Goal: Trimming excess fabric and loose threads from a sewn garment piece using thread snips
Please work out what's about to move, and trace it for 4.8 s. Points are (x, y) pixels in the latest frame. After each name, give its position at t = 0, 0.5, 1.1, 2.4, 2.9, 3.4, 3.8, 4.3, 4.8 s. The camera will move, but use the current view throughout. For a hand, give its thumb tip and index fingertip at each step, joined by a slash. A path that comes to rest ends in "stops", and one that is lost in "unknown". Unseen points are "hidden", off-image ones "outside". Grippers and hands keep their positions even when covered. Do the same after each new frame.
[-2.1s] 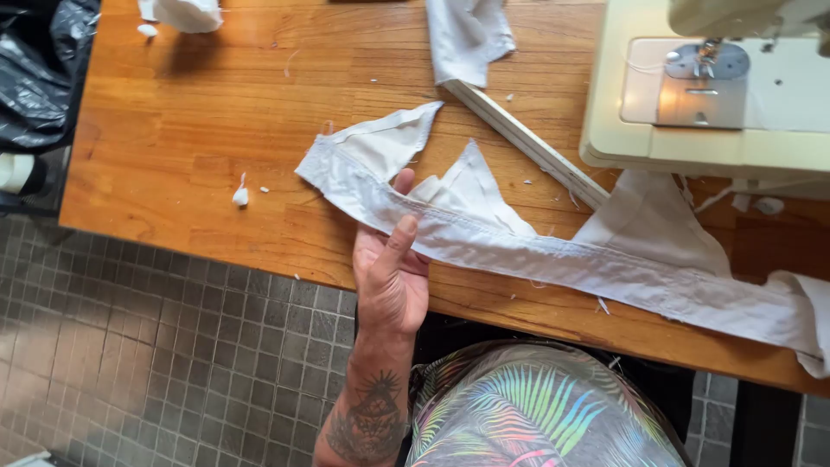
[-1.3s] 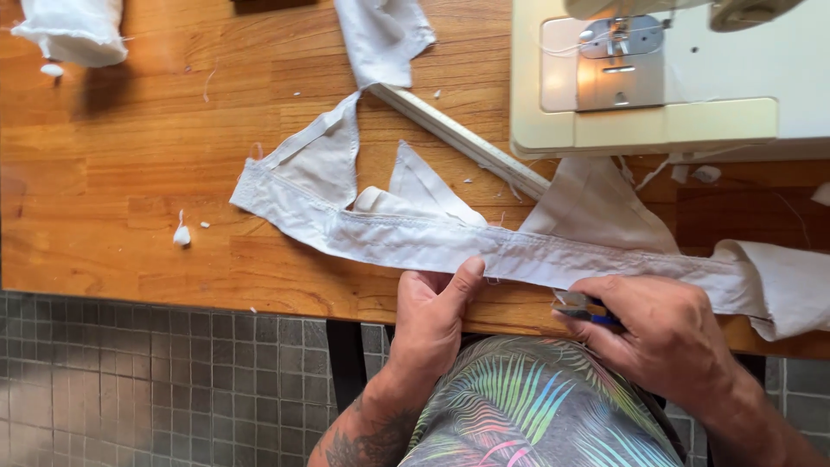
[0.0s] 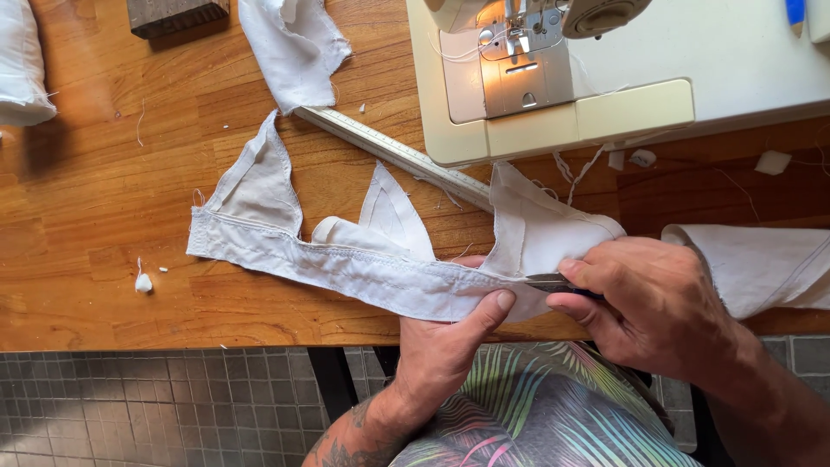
white sewn garment band with triangular flaps: (456, 291) (459, 292) (457, 293) (457, 298) (460, 301) (463, 304) (463, 305) (465, 308) (445, 289)
blue-handled thread snips: (560, 284) (555, 286) (556, 288) (550, 290) (551, 295) (550, 295) (546, 294) (541, 295) (572, 289)
left hand: (506, 297)/(484, 262) (510, 298)/(489, 265) (511, 300)/(490, 266) (520, 303)/(503, 274) (523, 303)/(513, 279) (525, 304)/(514, 285) (526, 304)/(516, 287) (526, 306)/(524, 285) (509, 287)/(521, 292)
right hand: (555, 305)/(570, 271) (552, 310)/(564, 279) (552, 310)/(566, 277) (546, 307)/(561, 285) (546, 314)/(561, 285) (544, 312)/(558, 286) (544, 312)/(555, 287) (539, 314)/(549, 286) (577, 306)/(550, 283)

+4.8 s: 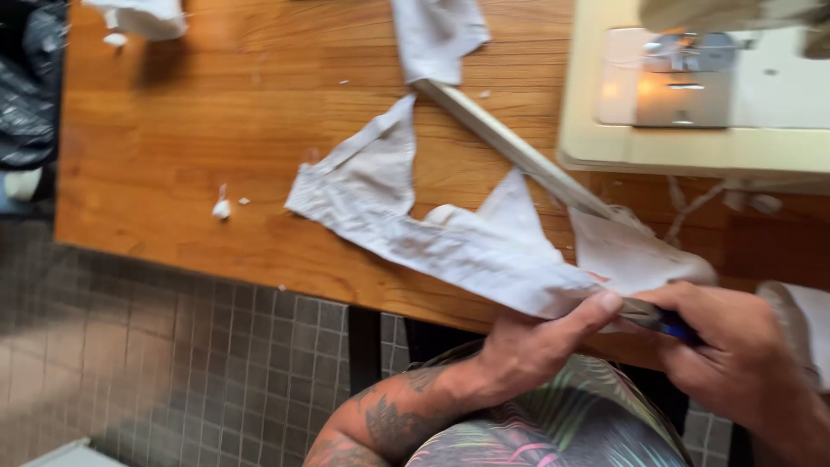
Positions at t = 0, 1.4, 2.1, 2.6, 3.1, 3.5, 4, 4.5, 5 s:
white sewn garment band with triangular flaps: (538, 283) (521, 255) (425, 247) (405, 249) (487, 261) (449, 267) (385, 271) (452, 244) (447, 225)
blue-handled thread snips: (655, 318) (673, 276) (420, 187) (422, 222) (344, 270) (386, 135) (434, 243) (374, 274) (423, 267)
left hand: (612, 295)/(617, 304) (319, 223)/(335, 205) (310, 248)/(330, 224) (304, 242)/(302, 226) (345, 291)/(353, 283) (370, 300)/(375, 283) (362, 286)/(369, 274) (323, 290)/(372, 279) (372, 295)/(341, 286)
right hand: (655, 336)/(634, 307) (628, 325)/(640, 251) (398, 191)/(411, 188) (418, 238)/(419, 223) (325, 297)/(312, 250) (340, 176)/(366, 183) (427, 269)/(422, 226) (381, 289)/(380, 261) (419, 288)/(415, 251)

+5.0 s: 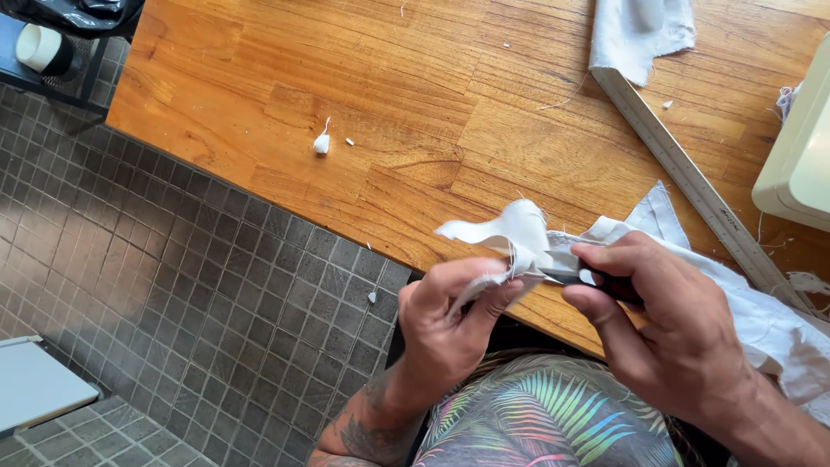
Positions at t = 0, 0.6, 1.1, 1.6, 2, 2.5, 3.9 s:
white sewn garment band with triangular flaps: (648, 240) (594, 268) (643, 284) (680, 295) (688, 298) (616, 289) (645, 349)
blue-handled thread snips: (586, 275) (599, 340) (665, 358) (602, 325) (595, 317) (672, 301) (730, 426)
left hand: (516, 289)/(491, 271) (528, 317)/(534, 313) (528, 312)/(552, 302) (542, 322)/(558, 314) (558, 339)/(568, 329) (564, 340)/(572, 335) (567, 263)/(567, 213)
right hand: (574, 295)/(580, 256) (585, 312)/(559, 296) (628, 325)/(632, 299) (589, 342)/(604, 309) (590, 330)/(601, 313) (628, 285)/(612, 305) (683, 421)/(695, 433)

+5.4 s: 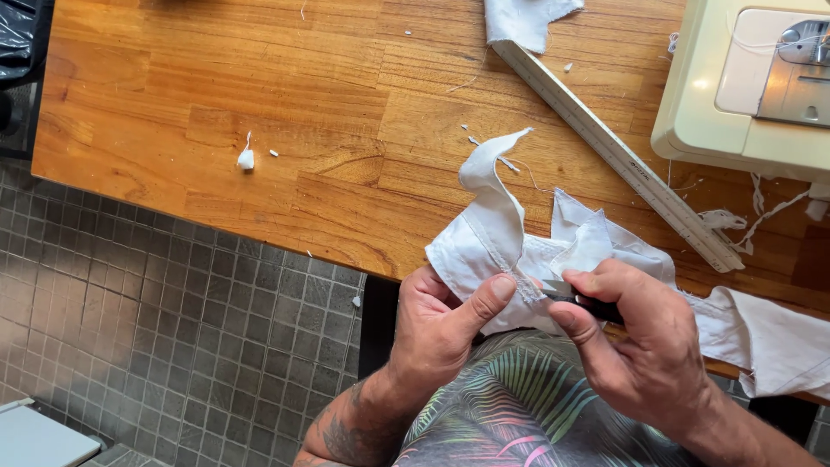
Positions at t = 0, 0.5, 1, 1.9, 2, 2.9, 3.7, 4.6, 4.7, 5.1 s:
white sewn garment band with triangular flaps: (545, 266) (542, 270) (539, 281) (566, 255) (565, 254) (562, 254) (566, 251) (560, 254) (559, 253) (552, 241)
blue-handled thread snips: (580, 300) (602, 298) (617, 280) (562, 289) (562, 289) (580, 289) (585, 285) (552, 283) (558, 277) (592, 288)
left hand: (511, 287)/(521, 276) (506, 284)/(512, 265) (514, 283)/(518, 259) (501, 273)/(502, 242) (500, 273)/(503, 242) (506, 277)/(507, 251) (507, 281)/(508, 252) (511, 289)/(512, 267) (516, 287)/(510, 257) (530, 297)/(519, 243)
right hand: (559, 315)/(574, 279) (548, 322)/(570, 272) (567, 254)/(560, 271) (557, 307)/(561, 276) (556, 307)/(562, 278) (561, 307)/(572, 268) (564, 301)/(576, 268) (553, 291)/(547, 289) (563, 287)/(555, 273) (550, 286)/(552, 298)

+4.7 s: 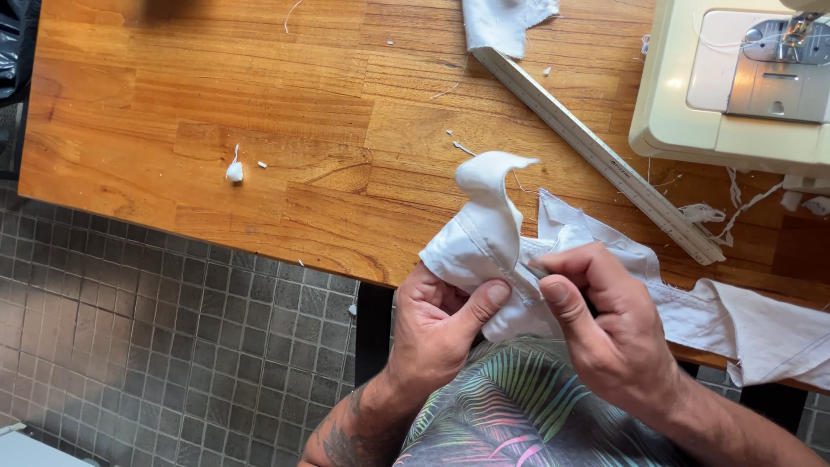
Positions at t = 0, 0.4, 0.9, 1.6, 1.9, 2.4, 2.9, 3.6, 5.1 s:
white sewn garment band with triangular flaps: (545, 253) (538, 242) (525, 268) (561, 280) (560, 286) (555, 280) (531, 265) (535, 247) (502, 276)
blue-handled thread snips: (545, 276) (578, 286) (719, 320) (745, 346) (772, 290) (714, 264) (597, 291) (632, 303) (619, 295)
left hand: (504, 288)/(498, 259) (519, 297)/(507, 245) (305, 166)/(302, 91) (392, 230)/(517, 206) (533, 270)/(527, 221) (557, 302)/(542, 249) (556, 299)/(542, 250) (488, 249)/(456, 213) (547, 276)/(529, 268)
right hand: (550, 286)/(542, 272) (537, 286)/(539, 297) (671, 321)/(660, 298) (694, 343)/(676, 328) (697, 305)/(759, 246) (650, 225)/(646, 232) (587, 312)/(609, 282) (606, 311)/(598, 310) (555, 308)/(566, 287)

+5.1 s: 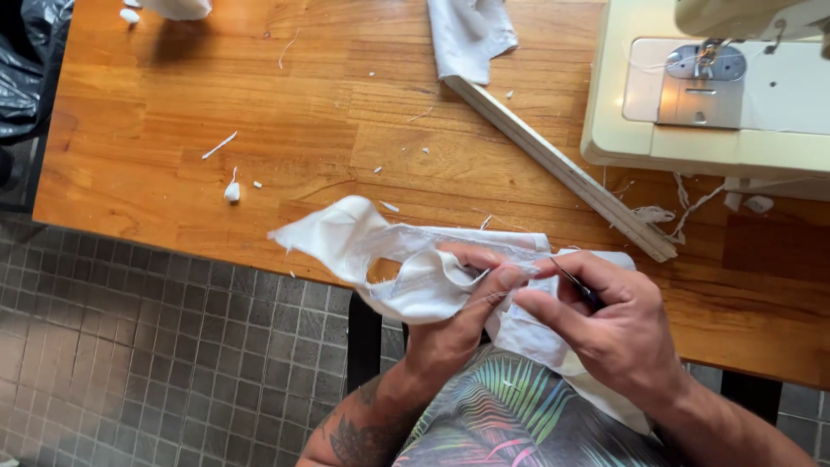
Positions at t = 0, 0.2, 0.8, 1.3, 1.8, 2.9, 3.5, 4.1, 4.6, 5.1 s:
white sewn garment band with triangular flaps: (473, 272) (499, 287) (510, 284) (508, 271) (516, 258) (477, 268) (489, 283) (504, 290) (529, 289) (488, 266)
blue-handled thread snips: (578, 285) (611, 273) (588, 276) (527, 300) (535, 315) (549, 280) (586, 295) (611, 267) (680, 248) (523, 287)
left hand: (511, 270)/(496, 263) (500, 272)/(477, 260) (499, 266)/(477, 250) (489, 258)/(462, 245) (504, 286)/(470, 263) (509, 277)/(484, 259) (505, 280)/(490, 259) (486, 278)/(492, 222) (461, 268)/(464, 253) (482, 290)/(490, 285)
right hand: (522, 300)/(532, 281) (550, 271)/(555, 285) (549, 277)/(552, 261) (544, 310)/(538, 332) (536, 293)/(523, 342) (530, 295)/(557, 278) (537, 303)/(564, 254) (563, 270)/(572, 282) (621, 239)/(682, 199) (519, 312)/(538, 282)

